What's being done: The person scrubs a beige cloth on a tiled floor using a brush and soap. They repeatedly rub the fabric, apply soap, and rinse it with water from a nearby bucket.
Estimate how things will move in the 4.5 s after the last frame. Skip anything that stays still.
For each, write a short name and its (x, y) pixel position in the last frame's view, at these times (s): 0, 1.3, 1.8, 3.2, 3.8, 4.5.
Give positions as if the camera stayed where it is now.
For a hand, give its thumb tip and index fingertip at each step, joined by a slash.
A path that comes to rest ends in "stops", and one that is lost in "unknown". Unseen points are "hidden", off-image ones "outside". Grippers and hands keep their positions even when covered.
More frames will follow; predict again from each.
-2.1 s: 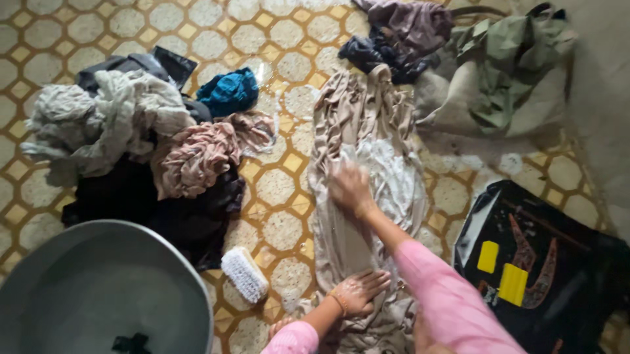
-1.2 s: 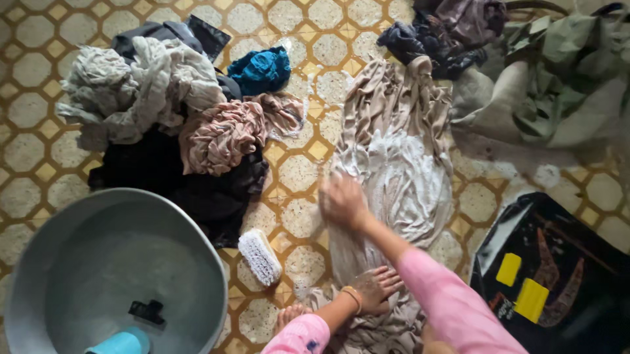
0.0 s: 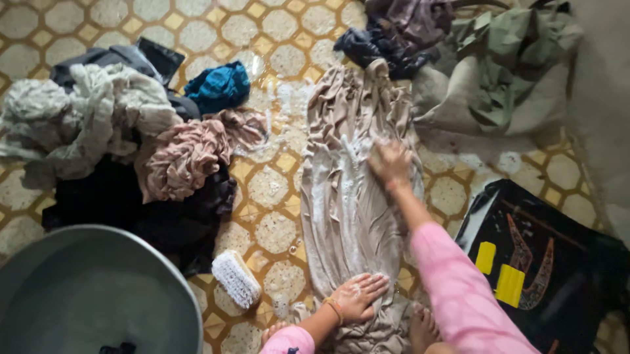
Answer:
beige cloth: (356, 206) (353, 215) (345, 243) (352, 226) (342, 227) (329, 234)
oval cream scrub brush: (387, 154) (378, 221) (367, 206) hidden (308, 179) (312, 133)
left hand: (372, 311)/(386, 288) (357, 256)/(359, 247) (365, 284)/(362, 270) (367, 305)/(377, 279) (368, 301)/(374, 278) (367, 295)/(373, 277)
right hand: (367, 166)/(373, 150) (359, 234)/(372, 218) (349, 248)/(350, 226) (320, 216)/(320, 200) (300, 195)/(300, 178) (296, 144)/(306, 125)

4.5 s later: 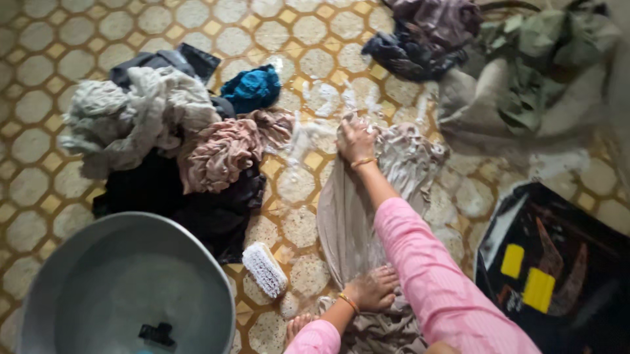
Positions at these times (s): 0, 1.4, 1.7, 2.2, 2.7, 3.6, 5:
beige cloth: (359, 231) (376, 253) (374, 243) (372, 242) (382, 236) (377, 235) (396, 289)
oval cream scrub brush: (351, 130) (426, 180) (398, 233) (398, 198) (401, 134) (482, 182) (518, 218)
left hand: (392, 296)/(400, 279) (383, 278)/(375, 276) (384, 277)/(377, 278) (395, 282)/(386, 277) (395, 289)/(383, 287) (395, 282)/(384, 283) (403, 246)/(394, 230)
right hand: (335, 140)/(346, 122) (408, 187)/(412, 174) (387, 225)/(390, 211) (388, 202)/(388, 192) (379, 143)/(382, 137) (442, 167)/(459, 157) (412, 258)/(405, 250)

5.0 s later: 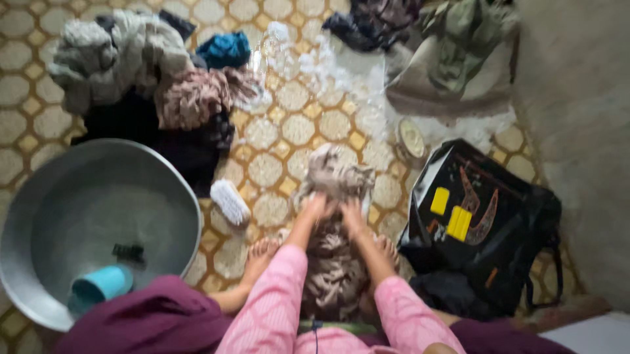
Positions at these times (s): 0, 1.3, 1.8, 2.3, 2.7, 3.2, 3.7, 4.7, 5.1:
beige cloth: (335, 231) (332, 261) (323, 259) (307, 251) (314, 244) (342, 101) (348, 113) (336, 183) (336, 172)
left hand: (338, 194)/(331, 185) (336, 193)/(330, 198) (310, 202)/(300, 197) (294, 203)/(294, 190) (289, 186)/(292, 177) outside (311, 165)/(311, 148) (260, 179)/(259, 178) (305, 199)/(306, 194)
right hand: (345, 202)/(340, 197) (338, 182)/(342, 189) (337, 236)/(354, 225) (316, 286)/(332, 241) (336, 232)/(346, 214) outside (367, 169)/(368, 165) (386, 210)/(397, 219) (338, 207)/(349, 194)

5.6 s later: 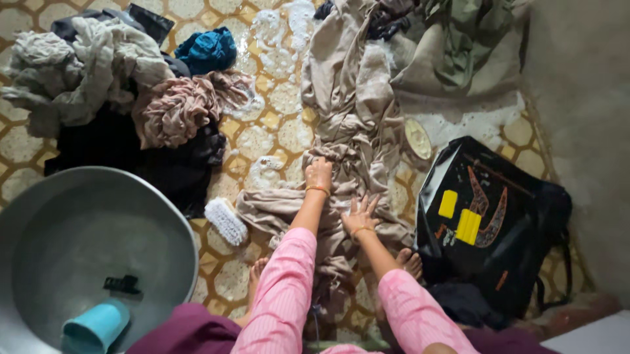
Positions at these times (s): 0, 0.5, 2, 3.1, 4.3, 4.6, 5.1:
beige cloth: (346, 157) (342, 159) (335, 146) (342, 127) (338, 116) (336, 102) (337, 91)
left hand: (328, 166)/(329, 165) (308, 117)/(290, 111) (325, 177)/(321, 160) (331, 184)/(318, 165) (330, 159)/(321, 134) (316, 135)/(312, 113) (337, 190)/(331, 169)
right hand: (340, 214)/(354, 197) (340, 213)/(354, 194) (341, 185)/(352, 174) (344, 196)/(354, 173) (347, 150)/(362, 156) (368, 110)/(378, 108) (340, 173)/(347, 157)

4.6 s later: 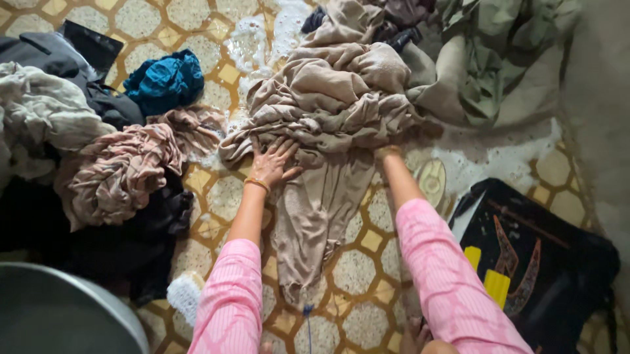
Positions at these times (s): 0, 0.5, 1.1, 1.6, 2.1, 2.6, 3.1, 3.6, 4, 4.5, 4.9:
beige cloth: (325, 123) (326, 117) (325, 138) (329, 169) (320, 171) (317, 176) (317, 166) (321, 155) (323, 154) (324, 159) (323, 153)
left hand: (301, 170)/(296, 142) (328, 234)/(320, 210) (341, 265)/(338, 258) (337, 313)/(316, 311) (279, 244)/(267, 238) (241, 261)/(237, 258) (302, 270)/(283, 251) (296, 271)/(283, 252) stops
right hand: (363, 130)/(374, 123) (331, 214)/(340, 193) (347, 238)/(330, 252) (407, 246)/(409, 238) (332, 291)/(333, 265) (333, 289)/(345, 262) (336, 254)/(341, 230) (322, 234)/(328, 209) (291, 251)/(295, 225) (336, 249)/(356, 229) (327, 204)/(348, 184)

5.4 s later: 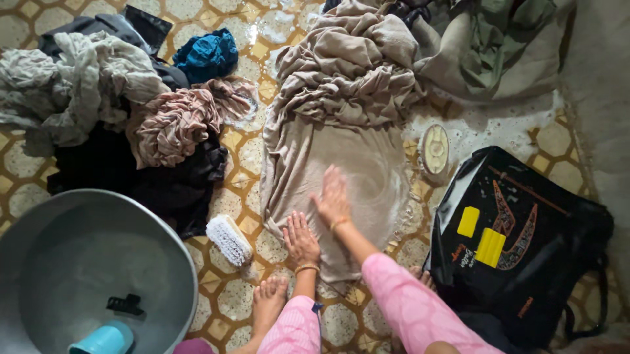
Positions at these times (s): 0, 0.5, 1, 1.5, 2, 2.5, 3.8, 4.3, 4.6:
beige cloth: (340, 128) (338, 130) (337, 129) (336, 130) (336, 131) (333, 132) (325, 139) (321, 134) (321, 140)
left hand: (309, 232)/(300, 214) (308, 232)/(300, 214) (309, 231)/(298, 214) (324, 227)/(311, 208) (282, 171)/(267, 154) (348, 214)/(348, 192) (238, 187)/(237, 182) (291, 183)/(273, 172) (270, 186)/(246, 176)
right hand: (314, 195)/(332, 173) (313, 221)/(329, 197) (343, 221)/(364, 202) (356, 198)/(377, 185) (363, 204)/(379, 190) (364, 202)/(380, 188) (363, 205)/(377, 191) (362, 205)/(376, 191) (348, 200)/(370, 187)

